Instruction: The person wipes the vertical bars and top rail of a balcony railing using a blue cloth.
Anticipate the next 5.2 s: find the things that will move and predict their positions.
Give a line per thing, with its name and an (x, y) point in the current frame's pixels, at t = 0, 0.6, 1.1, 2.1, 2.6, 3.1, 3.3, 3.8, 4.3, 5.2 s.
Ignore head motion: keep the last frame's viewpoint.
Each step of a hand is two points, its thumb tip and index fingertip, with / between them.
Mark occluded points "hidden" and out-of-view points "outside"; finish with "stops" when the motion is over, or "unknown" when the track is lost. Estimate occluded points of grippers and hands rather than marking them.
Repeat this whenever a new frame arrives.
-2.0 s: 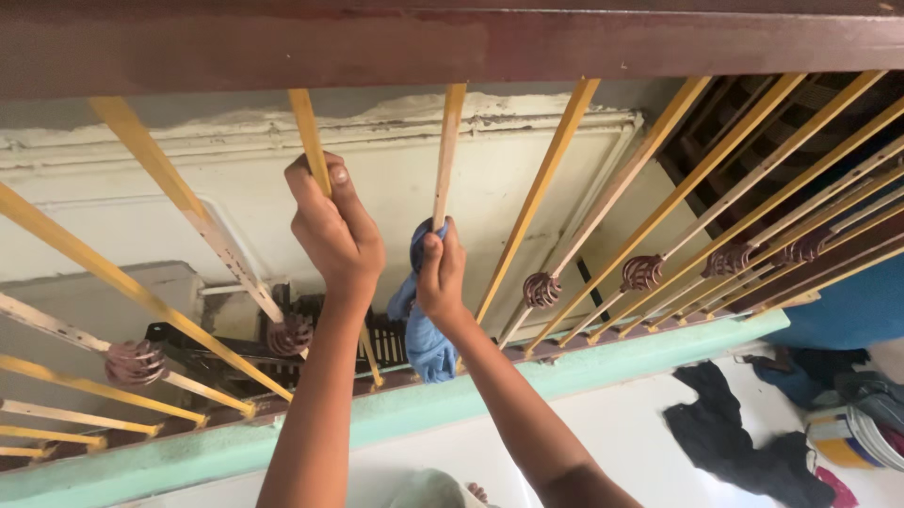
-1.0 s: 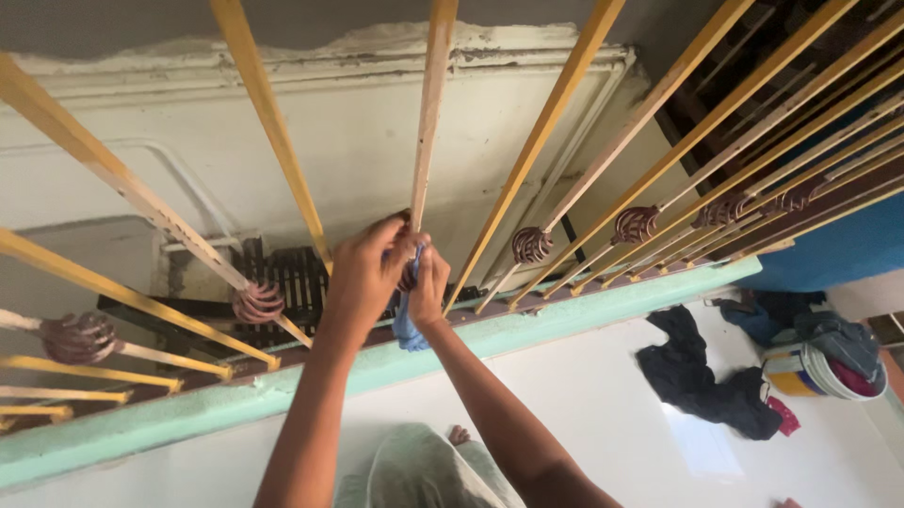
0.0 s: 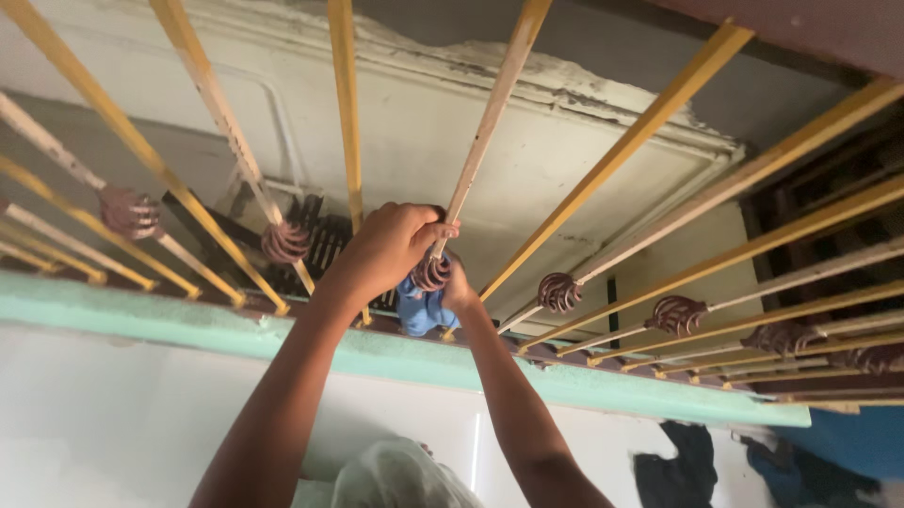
blue cloth: (422, 306) (440, 309) (424, 299) (415, 306) (402, 313) (418, 316) (414, 308) (411, 312) (421, 327) (414, 316)
right hand: (441, 246)/(432, 263) (429, 269)/(462, 262) (419, 250)/(447, 260) (402, 288)/(437, 251) (440, 274)/(448, 254) (449, 248)/(433, 254) (442, 247)/(423, 260) (454, 249)/(428, 256) (422, 261)/(449, 250) (417, 256)/(449, 263)

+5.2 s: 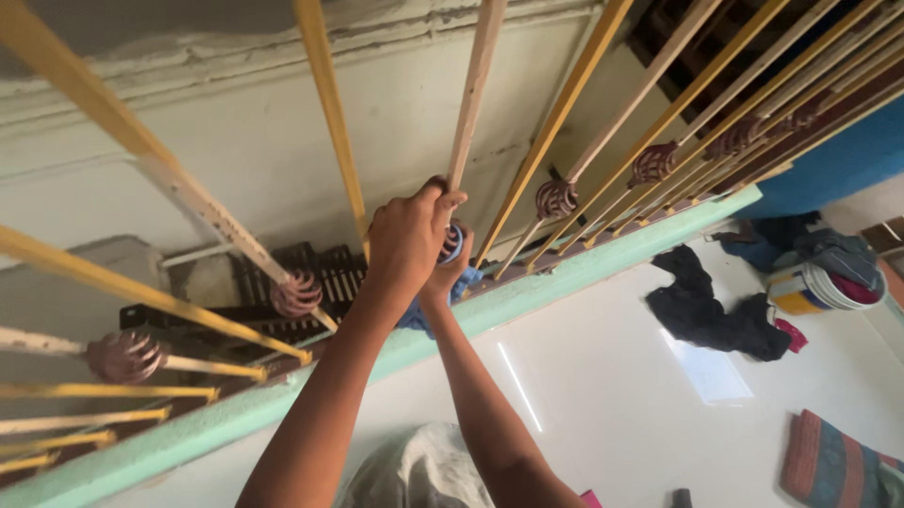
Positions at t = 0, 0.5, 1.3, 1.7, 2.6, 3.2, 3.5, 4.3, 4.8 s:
blue cloth: (442, 289) (440, 303) (432, 312) (436, 316) (433, 328) (446, 335) (446, 324) (440, 332) (431, 339)
left hand: (456, 197)/(453, 199) (452, 221)/(444, 222) (436, 219)/(431, 219) (435, 224)/(430, 216) (444, 232)/(437, 225) (450, 244)/(443, 238) (448, 246)/(442, 245) (446, 244)/(439, 241) (445, 239)/(441, 236)
right hand: (415, 235)/(446, 226) (401, 267)/(411, 239) (401, 277)/(396, 263) (409, 265)/(404, 252) (412, 279)/(411, 265) (421, 278)/(418, 262) (443, 266)/(419, 261) (438, 267)/(416, 274) (413, 286)/(414, 277)

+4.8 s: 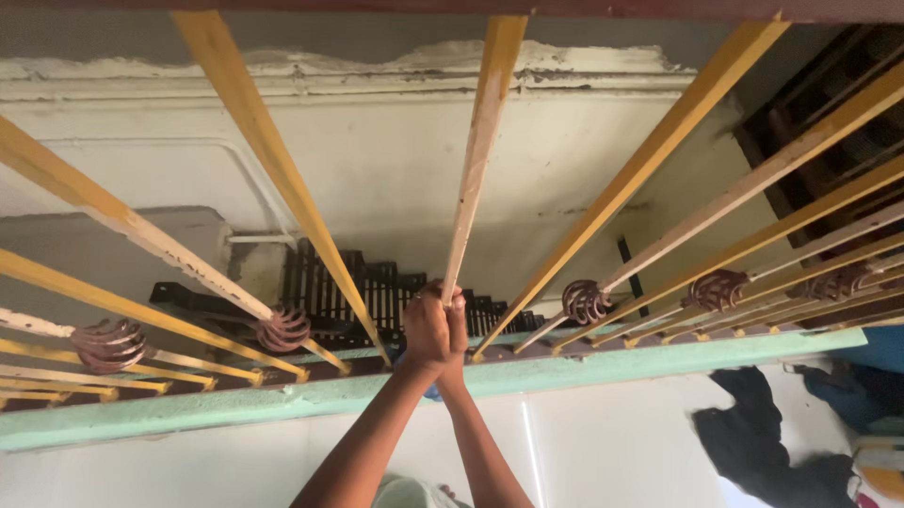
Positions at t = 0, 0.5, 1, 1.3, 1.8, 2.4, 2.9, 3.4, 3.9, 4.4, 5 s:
blue cloth: (429, 384) (436, 374) (439, 385) (455, 397) (313, 279) (295, 275) (263, 279) (303, 264) (252, 285) (283, 305) (309, 294)
left hand: (456, 297)/(455, 292) (456, 302)/(453, 294) (466, 301)/(463, 287) (415, 354)/(413, 294) (189, 214)/(187, 202) (247, 151)/(267, 139) (247, 158)/(268, 131) (245, 152)/(265, 127) (248, 167)/(271, 137) (237, 170)/(263, 131) (235, 149)/(259, 120)
right hand: (429, 326)/(433, 317) (418, 347)/(420, 335) (449, 360)/(450, 357) (486, 335)/(493, 367) (418, 136)/(422, 22) outside outside outside/(388, 13) outside (379, 14)/(349, 81) (320, 51)/(308, 103)

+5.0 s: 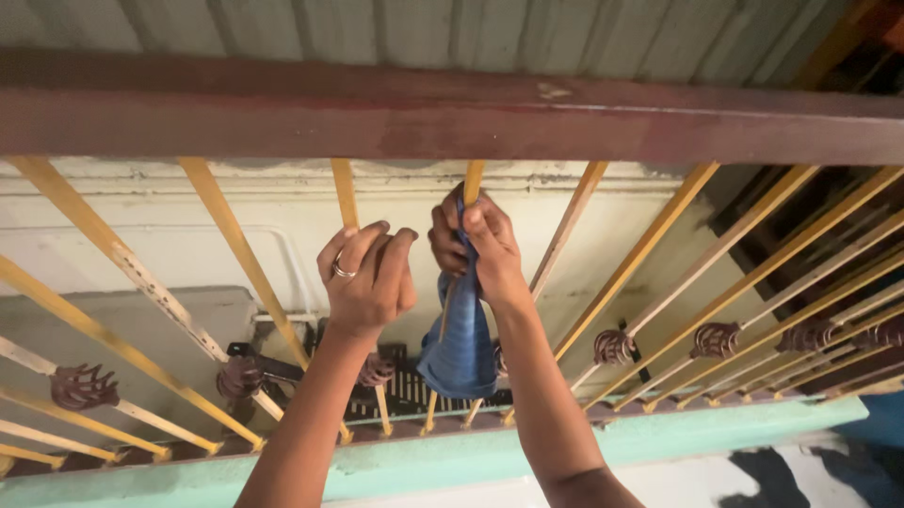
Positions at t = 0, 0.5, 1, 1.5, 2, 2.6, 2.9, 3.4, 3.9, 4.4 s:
blue cloth: (459, 317) (432, 318) (435, 310) (417, 334) (419, 331) (432, 343) (430, 324) (435, 317) (431, 334) (440, 330)
left hand: (399, 246)/(411, 230) (400, 248)/(407, 237) (395, 249)/(408, 236) (400, 255)/(411, 239) (398, 258)/(411, 238) (395, 254)/(410, 237) (400, 253)/(413, 240) (399, 256)/(412, 240) (433, 284)/(430, 274) (438, 298)/(444, 295)
right hand: (476, 206)/(454, 224) (467, 165)/(462, 161) (464, 185)/(475, 159) (465, 175)/(473, 173) (468, 172)/(480, 158) (464, 214)/(457, 227) (479, 193)/(468, 193) (482, 191)/(473, 190) (484, 205)/(473, 209) (492, 196)/(473, 200)

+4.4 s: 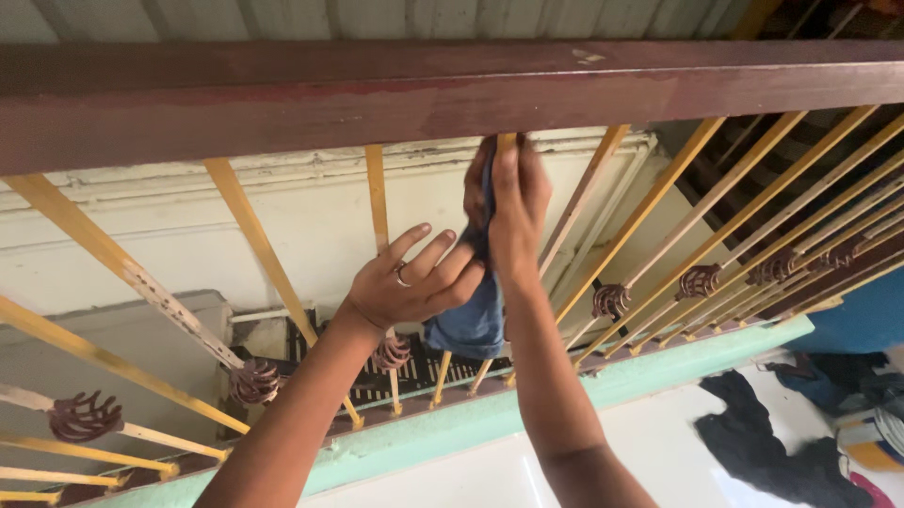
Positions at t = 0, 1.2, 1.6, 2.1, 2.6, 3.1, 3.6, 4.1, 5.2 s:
blue cloth: (473, 296) (471, 302) (461, 290) (471, 284) (471, 281) (480, 284) (485, 284) (488, 287) (459, 335)
left hand: (468, 265)/(476, 261) (479, 293)/(429, 273) (473, 285)/(451, 261) (459, 270)/(445, 258) (443, 272)/(442, 258) (445, 269)/(440, 259) (442, 272)/(437, 267) (443, 275)/(439, 269) (449, 271)/(441, 271)
right hand: (513, 156)/(490, 163) (508, 160)/(483, 177) (512, 140)/(484, 154) (491, 137)/(476, 140) (505, 130)/(483, 142) (505, 140)/(480, 147) (512, 136)/(486, 149) (508, 132)/(483, 152) (481, 241)/(463, 251)

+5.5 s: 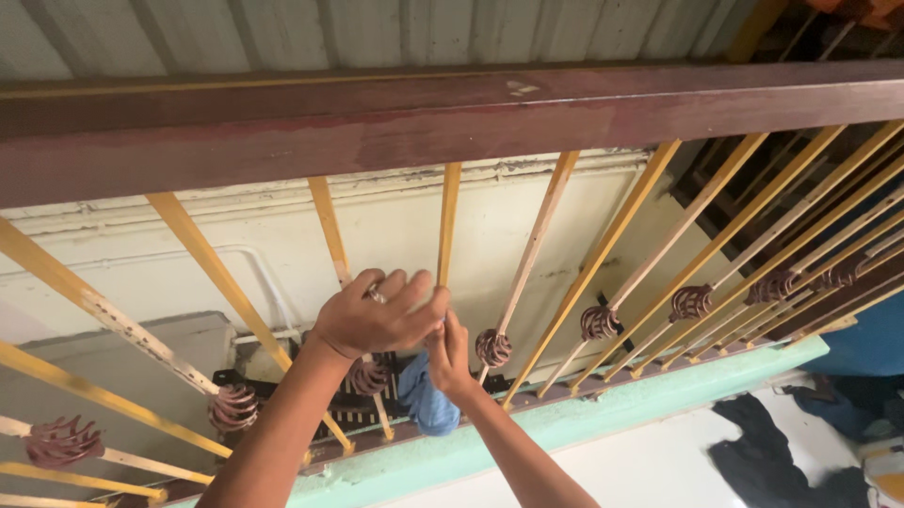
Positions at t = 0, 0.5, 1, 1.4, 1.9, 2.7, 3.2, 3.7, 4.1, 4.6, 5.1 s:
blue cloth: (428, 395) (421, 396) (424, 401) (414, 403) (409, 398) (441, 423) (449, 421) (446, 418) (446, 425) (462, 405) (461, 406)
left hand: (435, 306)/(434, 289) (439, 322)/(455, 286) (432, 316)/(434, 296) (431, 323)/(433, 301) (433, 327)/(425, 320) (444, 346)/(449, 335) (451, 355)/(448, 342) (444, 350)/(442, 343) (448, 353)/(443, 338) (424, 360)/(435, 333) (431, 357)/(441, 333)
right hand: (436, 319)/(423, 313) (430, 333)/(423, 322) (433, 342)/(429, 334) (431, 347)/(429, 343) (434, 355)/(436, 339) (416, 371)/(436, 342) (421, 392)/(426, 382) (435, 355)/(439, 360) (420, 387)/(422, 381) (423, 375)/(434, 369) (421, 398)/(425, 393)

